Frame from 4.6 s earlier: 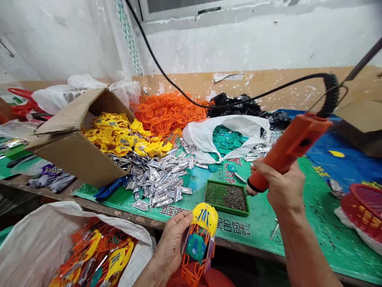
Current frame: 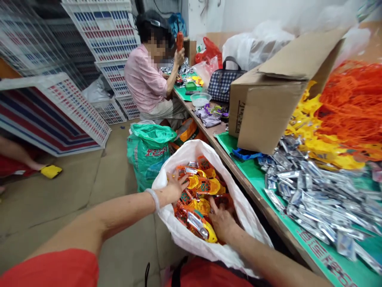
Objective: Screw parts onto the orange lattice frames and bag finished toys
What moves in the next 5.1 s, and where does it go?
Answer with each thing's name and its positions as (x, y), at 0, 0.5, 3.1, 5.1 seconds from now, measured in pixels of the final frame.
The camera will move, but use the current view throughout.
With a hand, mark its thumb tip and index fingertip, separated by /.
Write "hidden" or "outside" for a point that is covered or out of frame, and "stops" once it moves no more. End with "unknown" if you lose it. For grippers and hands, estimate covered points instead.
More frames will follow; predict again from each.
left hand: (180, 207)/(190, 188) (191, 192)/(198, 177) unknown
right hand: (218, 226)/(209, 217) (203, 221)/(199, 201) outside unknown

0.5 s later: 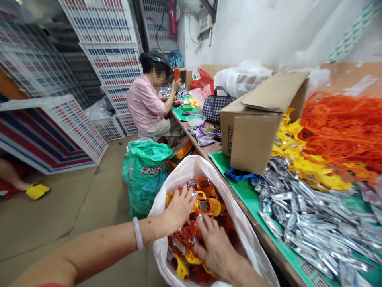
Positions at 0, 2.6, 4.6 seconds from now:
right hand: (200, 251)/(195, 226) outside unknown

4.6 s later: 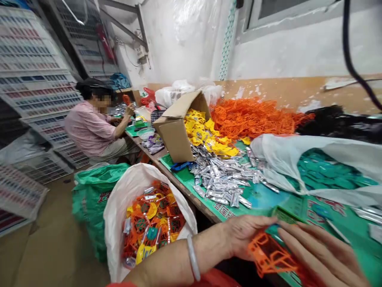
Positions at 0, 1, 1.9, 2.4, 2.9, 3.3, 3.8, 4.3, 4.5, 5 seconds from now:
orange lattice frame: (272, 254) (274, 216) (266, 215) (263, 218) (265, 220) (266, 219) (262, 228) (261, 231) (258, 229) (258, 228)
teal plastic cap: hidden (284, 229) (274, 226) (270, 227) (271, 228) (271, 227) (264, 224) (263, 227) (260, 224) (260, 225)
left hand: (276, 218)/(284, 228) (283, 223)/(279, 220) (267, 210)/(266, 207) (268, 212)/(264, 208) (269, 215)/(269, 213) (278, 233)/(272, 217) (272, 226)/(265, 212) (270, 230)/(266, 214) (268, 228)/(263, 215) (268, 228)/(264, 216)

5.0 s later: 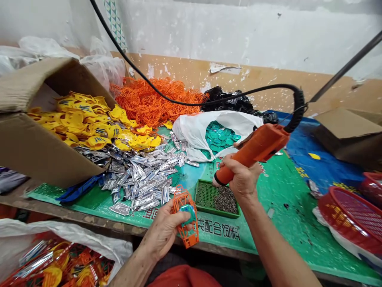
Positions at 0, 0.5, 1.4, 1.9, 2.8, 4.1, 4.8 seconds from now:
orange electric screwdriver: (251, 153) (244, 155) (247, 155) (247, 155) (257, 183) (257, 195) (252, 157)
right hand: (224, 157)/(229, 160) (222, 160)/(227, 160) (223, 160)/(227, 160) (222, 160)/(226, 161) (241, 180)/(252, 166) (213, 200)/(226, 173) (224, 161)/(230, 157)

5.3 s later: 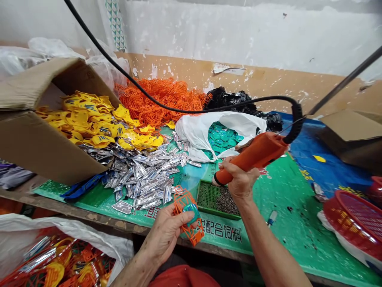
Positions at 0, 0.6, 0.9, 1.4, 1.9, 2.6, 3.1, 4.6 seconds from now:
orange electric screwdriver: (251, 158) (252, 158) (257, 157) (291, 178) (284, 181) (281, 182) (280, 184) (259, 171)
left hand: (196, 212)/(194, 205) (197, 213)/(194, 204) (194, 210)/(192, 202) (191, 207)/(188, 200) (190, 207)/(187, 200) (190, 208)/(187, 202) (188, 210)/(186, 202) (188, 207)/(186, 202)
right hand: (225, 161)/(229, 161) (224, 163)/(229, 164) (229, 161)/(236, 156) (248, 188)/(259, 164) (243, 191)/(252, 173) (233, 196)/(243, 169) (224, 199)/(234, 176) (226, 178)/(232, 178)

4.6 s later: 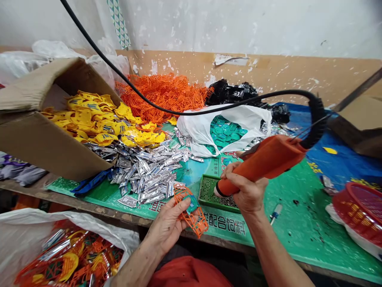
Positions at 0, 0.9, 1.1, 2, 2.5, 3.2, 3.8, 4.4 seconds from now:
orange electric screwdriver: (261, 163) (262, 163) (267, 162) (285, 164) (282, 167) (280, 175) (275, 173) (274, 179)
left hand: (190, 200)/(189, 196) (192, 200)/(190, 196) (192, 200)/(184, 190) (200, 209)/(200, 208) (201, 208)/(202, 207) (194, 202)/(196, 197) stops
right hand: (227, 172)/(234, 171) (230, 170)/(235, 169) (233, 169)/(238, 167) (241, 183)/(248, 155) (235, 186)/(245, 161) (241, 190)/(251, 169) (233, 189)/(242, 162) (224, 193)/(235, 165)

